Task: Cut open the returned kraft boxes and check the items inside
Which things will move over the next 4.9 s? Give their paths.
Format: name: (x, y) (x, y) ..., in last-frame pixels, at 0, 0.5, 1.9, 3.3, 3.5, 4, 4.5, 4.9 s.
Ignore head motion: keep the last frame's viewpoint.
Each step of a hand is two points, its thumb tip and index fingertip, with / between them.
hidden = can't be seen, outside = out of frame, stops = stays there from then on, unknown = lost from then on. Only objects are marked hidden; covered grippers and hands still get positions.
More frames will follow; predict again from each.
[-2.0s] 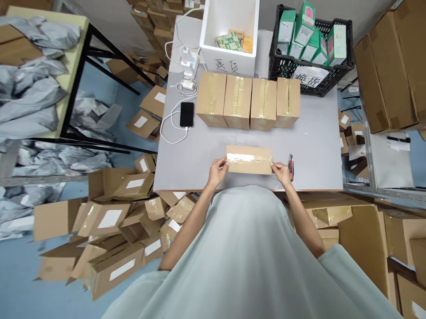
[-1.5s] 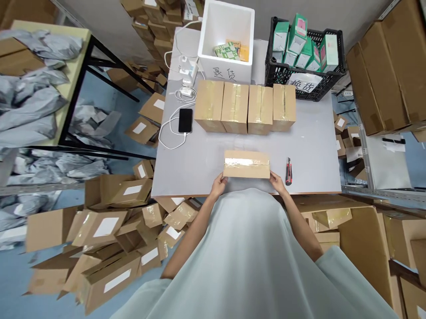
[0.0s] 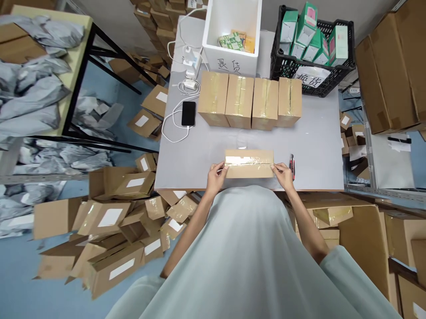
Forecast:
small taped kraft box: (249, 164) (249, 168) (256, 170) (242, 165) (240, 166) (233, 167) (251, 165) (254, 166)
left hand: (227, 166)/(226, 162) (227, 169)/(226, 165) (241, 168)/(238, 165) (229, 165)/(220, 153) (227, 168)/(219, 157) (215, 167)/(206, 161) (239, 166)/(237, 160) (253, 168)/(240, 152)
right hand: (272, 166)/(269, 167) (269, 169)/(268, 170) (275, 167)/(274, 164) (262, 175)/(265, 176) (263, 172)/(263, 174) (254, 173)/(256, 174) (263, 175)/(268, 175) (262, 175)/(269, 175)

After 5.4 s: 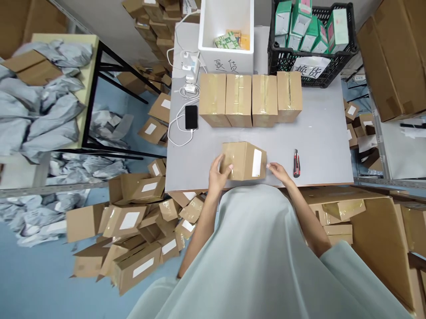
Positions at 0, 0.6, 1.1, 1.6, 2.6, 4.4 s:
small taped kraft box: (244, 161) (246, 164) (247, 165) (235, 164) (245, 166) (242, 172)
left hand: (231, 165)/(223, 153) (229, 168)/(227, 161) (228, 168)/(227, 164) (216, 165)/(213, 161) (227, 158)/(227, 158) unknown
right hand: (265, 165)/(267, 166) (263, 170)/(262, 170) (271, 163)/(269, 165) (254, 166)/(253, 165) (266, 156)/(260, 160) (289, 106)/(294, 108)

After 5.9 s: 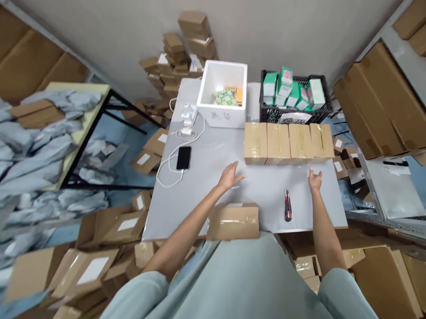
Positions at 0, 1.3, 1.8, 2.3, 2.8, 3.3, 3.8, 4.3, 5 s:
small taped kraft box: (234, 222) (256, 207) (252, 205) (250, 204) (250, 206) (250, 203) stops
red and black utility knife: (288, 206) (281, 198) (275, 190) (243, 212) (242, 208) (235, 212) (263, 206) (256, 210) (251, 209)
left hand: (247, 175)/(239, 162) (248, 215)/(237, 195) (240, 216)/(233, 193) (240, 217)/(240, 197) stops
right hand: (309, 168)/(317, 170) (279, 198)/(280, 197) (277, 199)/(279, 192) (249, 215)/(247, 206) (254, 209)/(244, 204) (240, 215)/(238, 208) (273, 209)/(266, 204) (269, 211)/(257, 205) (260, 212)/(251, 205)

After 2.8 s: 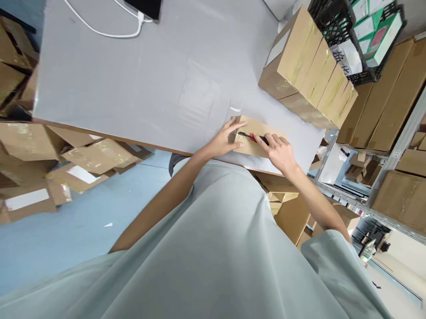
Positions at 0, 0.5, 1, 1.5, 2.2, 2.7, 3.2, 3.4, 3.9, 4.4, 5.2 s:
small taped kraft box: (256, 139) (259, 137) (259, 138) (259, 138) (258, 138) (260, 139) (258, 140) (258, 139) (258, 139) (262, 141) (245, 139)
red and black utility knife: (255, 138) (252, 137) (278, 145) (272, 145) (266, 142) (278, 146) (267, 141) (264, 141) (267, 143) (286, 148) (296, 153)
left hand: (246, 145)/(245, 123) (246, 146)/(245, 123) (246, 145)/(244, 122) (245, 145)/(243, 122) (246, 146)/(243, 122) (246, 145)/(244, 123) (247, 145)/(245, 123) (248, 146)/(245, 123) (247, 146)/(245, 123) (248, 146)/(247, 125) (226, 139)/(222, 116)
right hand: (266, 144)/(253, 134) (255, 144)/(248, 135) (287, 152)/(276, 144) (284, 152)/(270, 142) (273, 149)/(260, 139) (283, 153)/(272, 144) (279, 150)/(263, 140) (274, 147)/(259, 140) (274, 148)/(260, 140) (291, 153)/(277, 147) (291, 152)/(290, 155)

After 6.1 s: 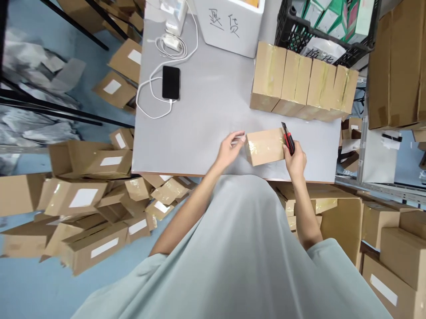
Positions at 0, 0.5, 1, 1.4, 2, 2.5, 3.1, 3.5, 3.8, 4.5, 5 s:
small taped kraft box: (265, 146) (265, 146) (268, 146) (266, 146) (267, 149) (268, 149) (269, 148) (258, 151) (248, 152) (244, 150) (242, 152)
red and black utility knife: (288, 139) (288, 148) (258, 157) (253, 155) (253, 162) (255, 163) (302, 158) (286, 156) (271, 159) (270, 158) (268, 161)
left hand: (244, 140)/(245, 133) (252, 139)/(249, 133) (252, 138)/(250, 134) (251, 139)/(249, 134) (247, 139)/(250, 137) (247, 139)/(251, 137) (248, 139)/(253, 135) (236, 139)/(239, 137) (236, 144)/(237, 138) (261, 155)/(265, 149) (260, 155)/(265, 149)
right hand: (285, 145)/(287, 143) (282, 155)/(285, 147) (258, 165)/(259, 151) (254, 164)/(255, 150) (258, 178)/(258, 159) (261, 177)/(260, 161) (295, 164)/(296, 165) (281, 156)/(279, 164) (266, 159)/(266, 166) (269, 166)/(272, 154) (266, 167)/(271, 154)

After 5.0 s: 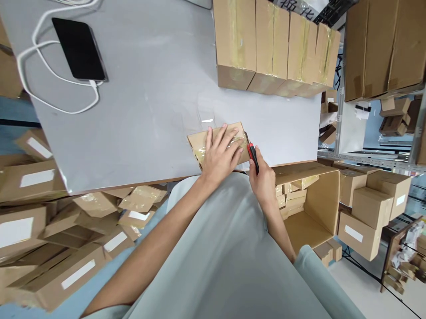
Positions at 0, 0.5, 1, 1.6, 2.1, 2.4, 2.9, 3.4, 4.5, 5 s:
small taped kraft box: (220, 148) (221, 146) (223, 147) (225, 143) (221, 144) (221, 144) (221, 146) (224, 146) (227, 149) (229, 152)
red and black utility knife: (252, 153) (251, 149) (253, 159) (262, 171) (249, 151) (248, 149) (249, 146) (251, 145) (251, 154) (254, 161)
left hand: (243, 150)/(247, 140) (245, 153)/(246, 139) (250, 163)/(245, 140) (245, 163)/(240, 136) (242, 163)/(237, 140) (242, 163)/(238, 140) (242, 164)/(241, 141) (242, 167)/(243, 145) (246, 167)/(245, 145) (247, 166)/(246, 147)
right hand: (251, 162)/(255, 145) (250, 164)/(256, 145) (257, 177)/(259, 158) (264, 185)/(265, 171) (253, 167)/(253, 148) (251, 165)/(252, 145) (254, 167)/(251, 141) (255, 171)/(255, 146) (255, 175)/(253, 152) (261, 185)/(257, 158)

